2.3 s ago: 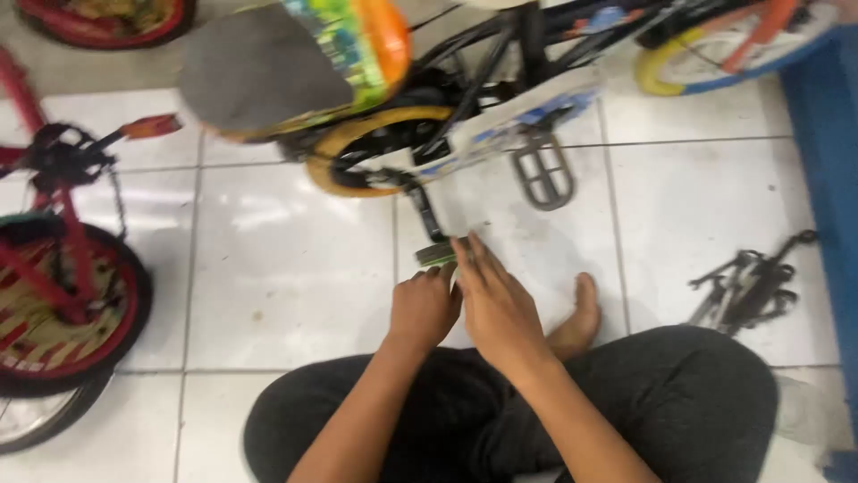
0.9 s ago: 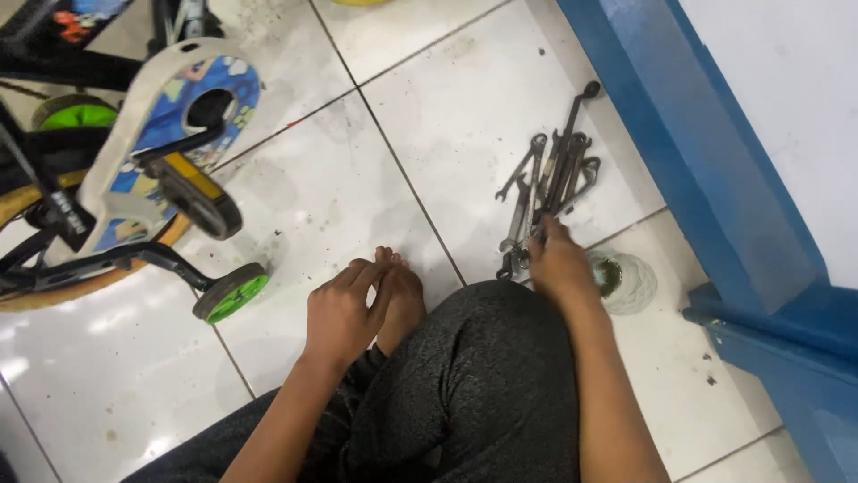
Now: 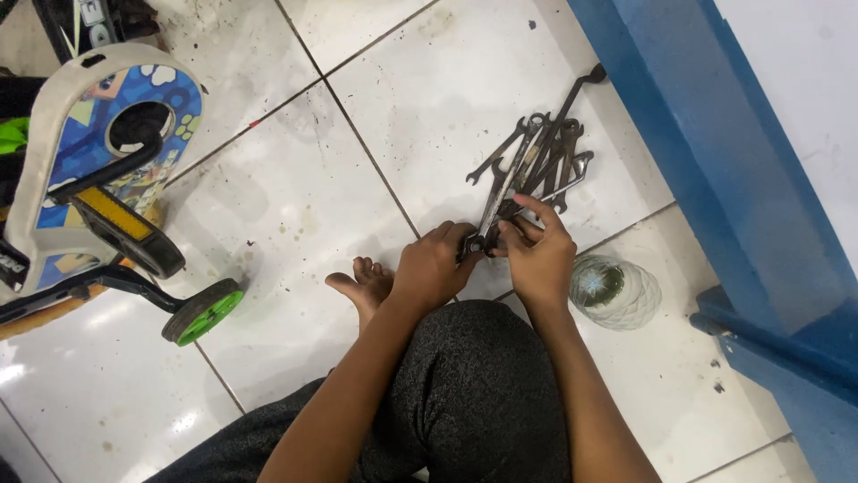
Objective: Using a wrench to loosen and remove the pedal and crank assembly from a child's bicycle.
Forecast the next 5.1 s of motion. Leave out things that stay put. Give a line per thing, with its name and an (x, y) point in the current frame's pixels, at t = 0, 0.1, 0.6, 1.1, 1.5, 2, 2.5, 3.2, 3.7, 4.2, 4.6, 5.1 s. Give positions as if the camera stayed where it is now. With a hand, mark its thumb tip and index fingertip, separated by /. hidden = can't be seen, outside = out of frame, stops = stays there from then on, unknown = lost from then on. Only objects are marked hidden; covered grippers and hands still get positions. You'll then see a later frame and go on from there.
long offset ring wrench: (516, 225) (515, 224) (494, 231) (442, 270) (346, 309) (239, 362) (199, 320) (161, 275) (155, 274) (166, 275) (166, 269) (168, 288)
left hand: (473, 256)/(469, 231) (472, 255)/(467, 232) (441, 251)/(439, 239) (399, 292)/(395, 273) (296, 329)/(292, 312) (126, 369)/(137, 348) (172, 355)/(158, 323) (192, 340)/(167, 314) (188, 344)/(167, 319) (171, 347)/(178, 317) (229, 333)/(195, 312) (230, 357)/(209, 323)
right hand: (502, 224)/(514, 195) (498, 224)/(511, 202) (476, 233)/(489, 214) (442, 283)/(442, 248) (320, 326)/(320, 295) (168, 378)/(199, 357) (138, 327)/(147, 315) (120, 307)/(150, 293) (113, 304)/(142, 298) (116, 311)/(160, 299) (114, 307)/(163, 301) (117, 324)/(169, 325)

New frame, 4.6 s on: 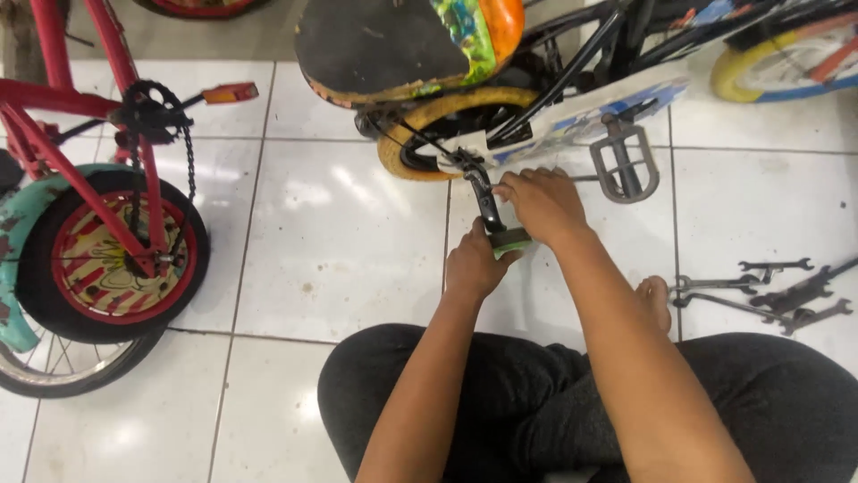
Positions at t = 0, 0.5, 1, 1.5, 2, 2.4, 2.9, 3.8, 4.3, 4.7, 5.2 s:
long offset ring wrench: (556, 181) (572, 193) (572, 205) (576, 192) (569, 188) (567, 188) (570, 190) (579, 189) (564, 186) stops
left hand: (519, 254)/(482, 225) (493, 272)/(484, 239) (498, 286)/(488, 255) (518, 257)/(492, 240) (467, 273)/(455, 232) (518, 230)/(497, 235) (521, 241)/(490, 223) (481, 224)/(485, 199) (480, 206)/(473, 200) stops
right hand: (497, 183)/(510, 201) (511, 195)/(522, 218) (511, 212)/(524, 232) (515, 207)/(518, 205) (523, 197)/(513, 205) (509, 200)/(506, 198) (506, 212)/(509, 198) (532, 210)/(511, 201) (513, 198)/(507, 203) (514, 199)/(509, 204) (506, 202)/(507, 199)

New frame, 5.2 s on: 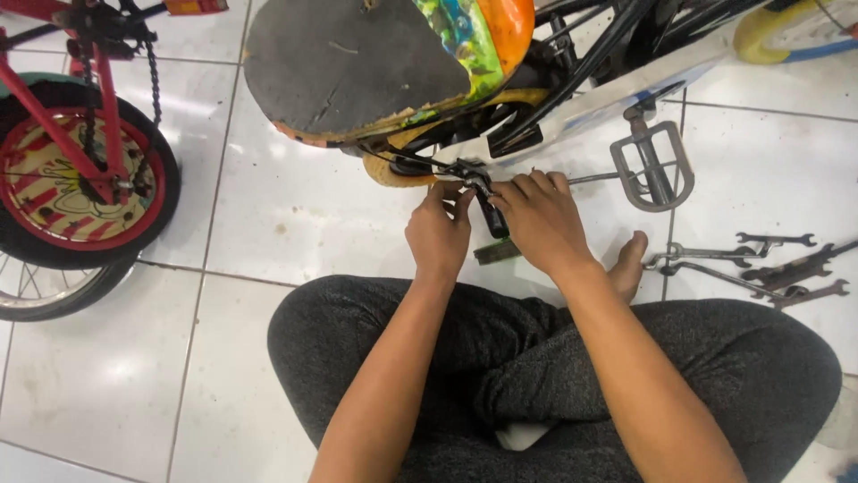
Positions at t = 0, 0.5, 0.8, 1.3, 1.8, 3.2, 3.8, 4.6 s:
left hand: (471, 194)/(459, 193) (467, 195)/(457, 191) (469, 193)/(458, 192) (520, 232)/(489, 206) (512, 213)/(494, 204) (482, 170)/(495, 192) (479, 177)/(493, 197) (493, 194)/(478, 214)
right hand: (495, 195)/(497, 191) (466, 200)/(461, 170) (504, 195)/(519, 184) (508, 194)/(526, 192) (510, 198)/(532, 195) (585, 171)/(598, 161) (580, 195)/(618, 179) (625, 219)/(606, 219)

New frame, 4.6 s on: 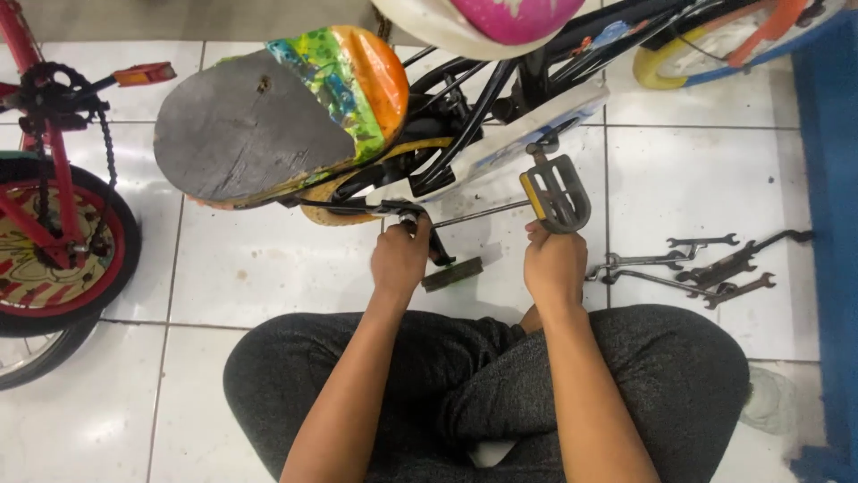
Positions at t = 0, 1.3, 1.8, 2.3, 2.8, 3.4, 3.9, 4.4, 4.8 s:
long offset ring wrench: (480, 213) (451, 243) (451, 242) (459, 247) (458, 236) (460, 227) (471, 212) (471, 210) (474, 201)
black bicycle pedal with crank: (555, 195) (554, 193) (525, 210) (576, 189) stops
left hand: (425, 221)/(419, 240) (393, 227)/(408, 239) (394, 227)/(409, 238) (406, 224)/(420, 240) (414, 223)/(427, 233) (411, 210)/(433, 236) (417, 209)/(436, 227) (405, 206)/(437, 222) (404, 203)/(426, 237)
right hand: (544, 232)/(530, 235) (532, 210)/(558, 214) (513, 222)/(524, 239) (530, 220)/(574, 221) (471, 242)/(477, 243) (470, 232)/(477, 229) (505, 205)/(505, 206) (510, 202)/(516, 201) (494, 190)/(517, 156)

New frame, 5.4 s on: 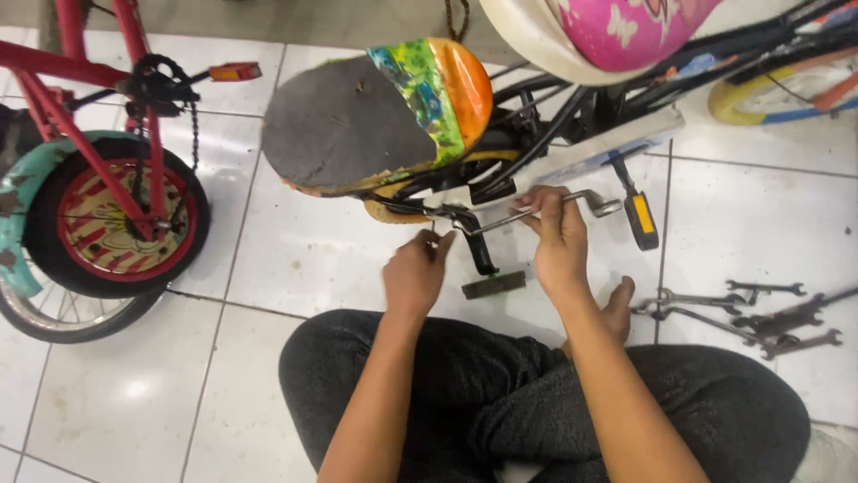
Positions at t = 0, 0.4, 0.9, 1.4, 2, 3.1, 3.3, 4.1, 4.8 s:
long offset ring wrench: (532, 211) (514, 218) (516, 228) (505, 234) (388, 271) (403, 266) (399, 266) (389, 261) (398, 267)
left hand: (454, 235)/(440, 248) (445, 244)/(417, 223) (448, 231)/(418, 226) (448, 237)/(419, 231) (420, 239)/(419, 227) (412, 274)/(409, 267) (426, 265)/(425, 258) (430, 250)/(432, 240) (421, 260)/(433, 251)
right hand: (558, 192)/(536, 210) (533, 200)/(513, 220) (549, 216)/(527, 228) (500, 201)/(519, 246) (386, 279)/(404, 280) (420, 265)/(414, 260) (443, 257)/(437, 251) (454, 218)/(452, 236) (447, 223)/(454, 232)

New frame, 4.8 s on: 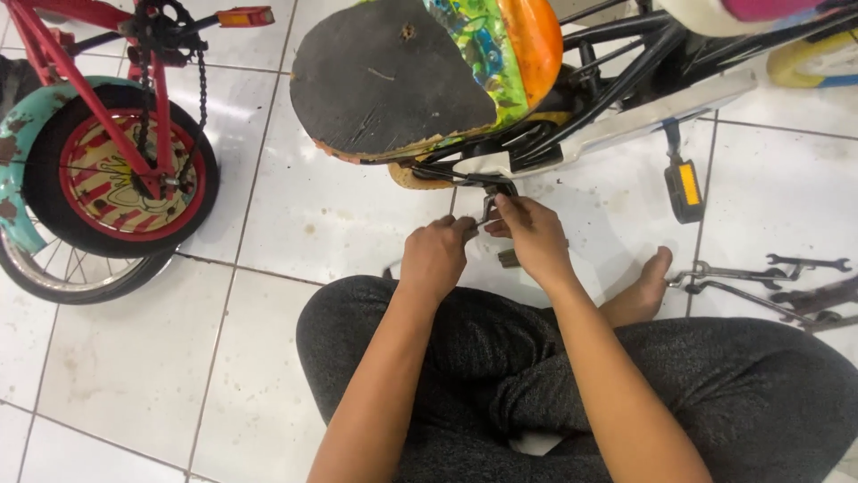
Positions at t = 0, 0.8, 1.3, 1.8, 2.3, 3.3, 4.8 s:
long offset ring wrench: (436, 241) (440, 233) (416, 233) (443, 235) (409, 223) (413, 233) (441, 242)
left hand: (460, 234)/(471, 225) (465, 224)/(477, 216) (463, 224)/(472, 216) (456, 230)/(470, 219) (454, 221)/(469, 204) (457, 225)/(478, 212) (465, 233)/(478, 219)

